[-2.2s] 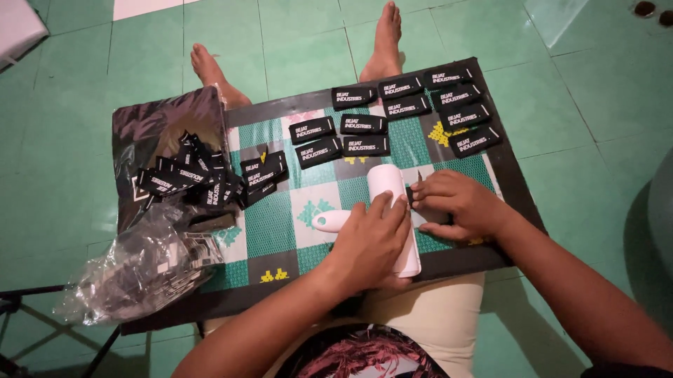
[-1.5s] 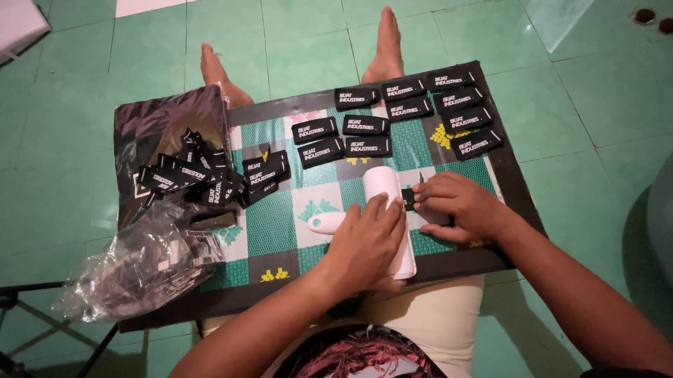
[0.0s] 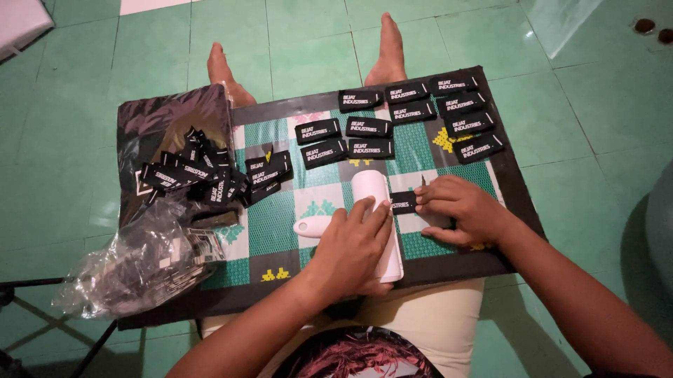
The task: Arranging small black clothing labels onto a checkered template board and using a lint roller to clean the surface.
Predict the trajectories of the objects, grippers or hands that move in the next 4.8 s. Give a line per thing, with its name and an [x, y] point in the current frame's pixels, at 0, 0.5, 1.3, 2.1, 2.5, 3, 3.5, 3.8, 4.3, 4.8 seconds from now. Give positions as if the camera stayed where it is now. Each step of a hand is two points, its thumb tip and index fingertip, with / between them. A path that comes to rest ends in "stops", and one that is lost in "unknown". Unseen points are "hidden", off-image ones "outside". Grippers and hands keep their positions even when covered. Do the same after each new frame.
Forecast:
white lint roller: [375, 225] [372, 225] [333, 230] stops
left hand: [386, 284]/[390, 216] [385, 284]/[387, 216] [356, 301]/[335, 219] [382, 217]/[382, 203] [382, 217]/[385, 203] [380, 214]/[383, 203] [382, 207]/[378, 206] [380, 212]/[380, 201] [381, 212]/[381, 202] [384, 215]/[386, 203]
right hand: [419, 233]/[422, 214] [420, 233]/[421, 214] [423, 233]/[417, 208] [420, 213]/[420, 209] [417, 211]/[417, 206] [416, 210]/[418, 206] [417, 209]/[418, 203] [419, 208]/[418, 192] [419, 210]/[421, 190] [419, 209]/[418, 200]

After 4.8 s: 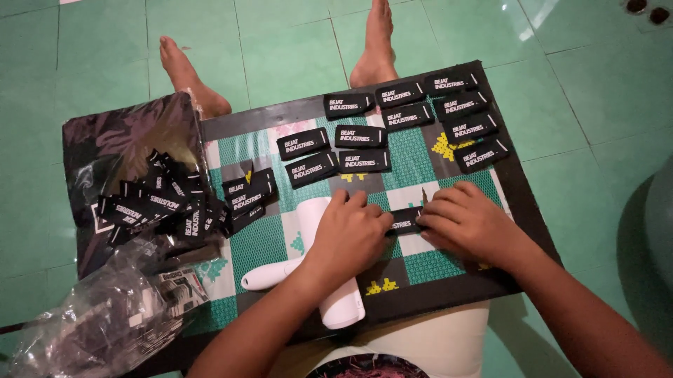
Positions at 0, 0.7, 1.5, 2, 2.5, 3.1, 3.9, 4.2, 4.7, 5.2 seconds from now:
black clothing label: [403, 222] [405, 219] [404, 218] [406, 218] [411, 206] [419, 168] [419, 138] [416, 142] stops
left hand: [383, 236]/[384, 223] [387, 228]/[384, 222] [386, 221]/[383, 223] [388, 224]/[383, 224] [391, 209]/[391, 210] [412, 198]/[403, 129] [404, 160]/[404, 124] [401, 167]/[396, 125] [401, 158]/[400, 137] [397, 161]/[395, 134]
right hand: [421, 230]/[420, 220] [425, 227]/[420, 217] [421, 223]/[417, 212] [424, 224]/[420, 218] [436, 213]/[435, 199] [444, 165]/[445, 149] [443, 137]/[444, 124] [441, 141]/[440, 129] [435, 139]/[434, 130] [436, 140]/[434, 132]

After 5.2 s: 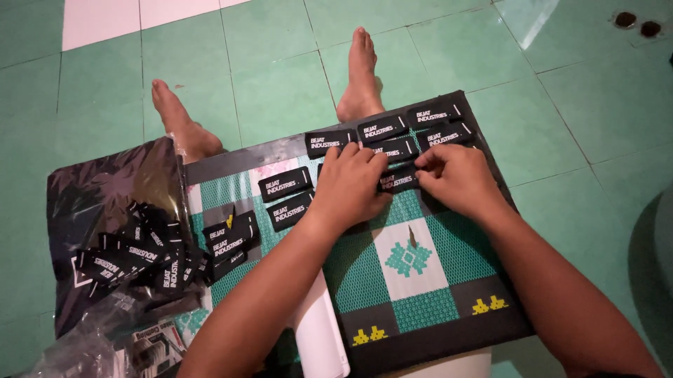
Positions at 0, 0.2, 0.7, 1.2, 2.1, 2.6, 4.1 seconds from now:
left hand: [384, 197]/[379, 170] [382, 199]/[375, 170] [347, 182]/[355, 160] [348, 185]/[355, 166] [379, 200]/[376, 179] [379, 197]/[374, 177] [379, 197]/[377, 172]

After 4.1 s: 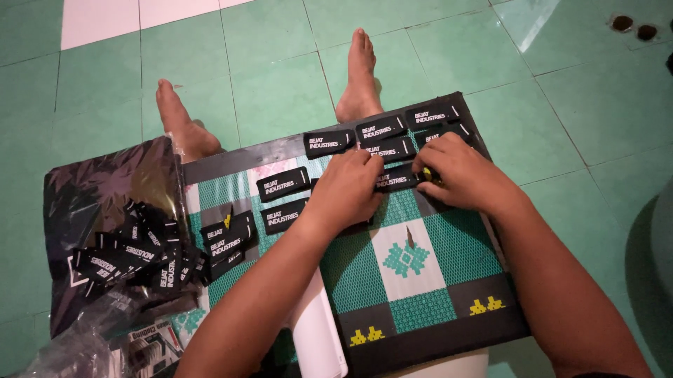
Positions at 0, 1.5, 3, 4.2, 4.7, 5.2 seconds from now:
left hand: [377, 197]/[374, 173] [376, 195]/[378, 180] [381, 196]/[375, 188] [380, 195]/[374, 184] [378, 185]/[368, 172] [358, 175]/[358, 159]
right hand: [420, 188]/[421, 172] [418, 187]/[415, 177] [420, 183]/[414, 172] [401, 187]/[397, 173] [407, 182]/[403, 167] [413, 158]/[412, 138]

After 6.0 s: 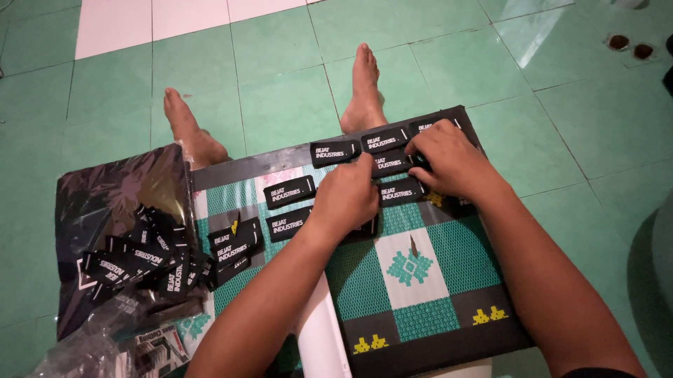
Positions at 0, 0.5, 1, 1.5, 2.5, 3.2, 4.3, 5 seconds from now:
left hand: [371, 190]/[368, 173] [369, 189]/[370, 172] [369, 188]/[368, 171] [374, 188]/[372, 180] [439, 217]/[442, 210] [447, 220]/[451, 220] [464, 218]/[458, 206] [458, 223]/[453, 209]
right hand: [413, 173]/[412, 153] [412, 174]/[413, 154] [422, 166]/[422, 147] [493, 178]/[488, 170] [506, 204]/[497, 180] [496, 215]/[497, 187] [496, 216]/[488, 187] [497, 214]/[487, 192]

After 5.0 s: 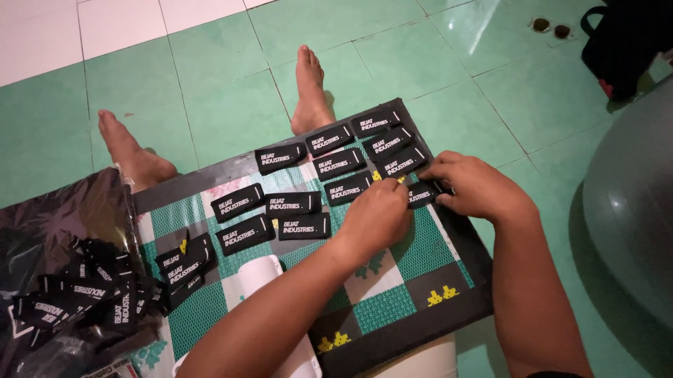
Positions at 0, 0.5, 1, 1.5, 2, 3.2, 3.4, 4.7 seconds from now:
left hand: [405, 213]/[399, 200] [406, 214]/[399, 200] [405, 215]/[398, 202] [408, 218]/[399, 199] [395, 192]/[381, 177] [391, 194]/[377, 174] [392, 194]/[378, 174] [377, 188]/[375, 169]
right hand: [438, 199]/[427, 179] [442, 201]/[429, 174] [431, 202]/[424, 176] [433, 206]/[425, 179] [423, 171]/[421, 149] [424, 176]/[414, 152] [423, 175]/[413, 155] [412, 184]/[406, 159]

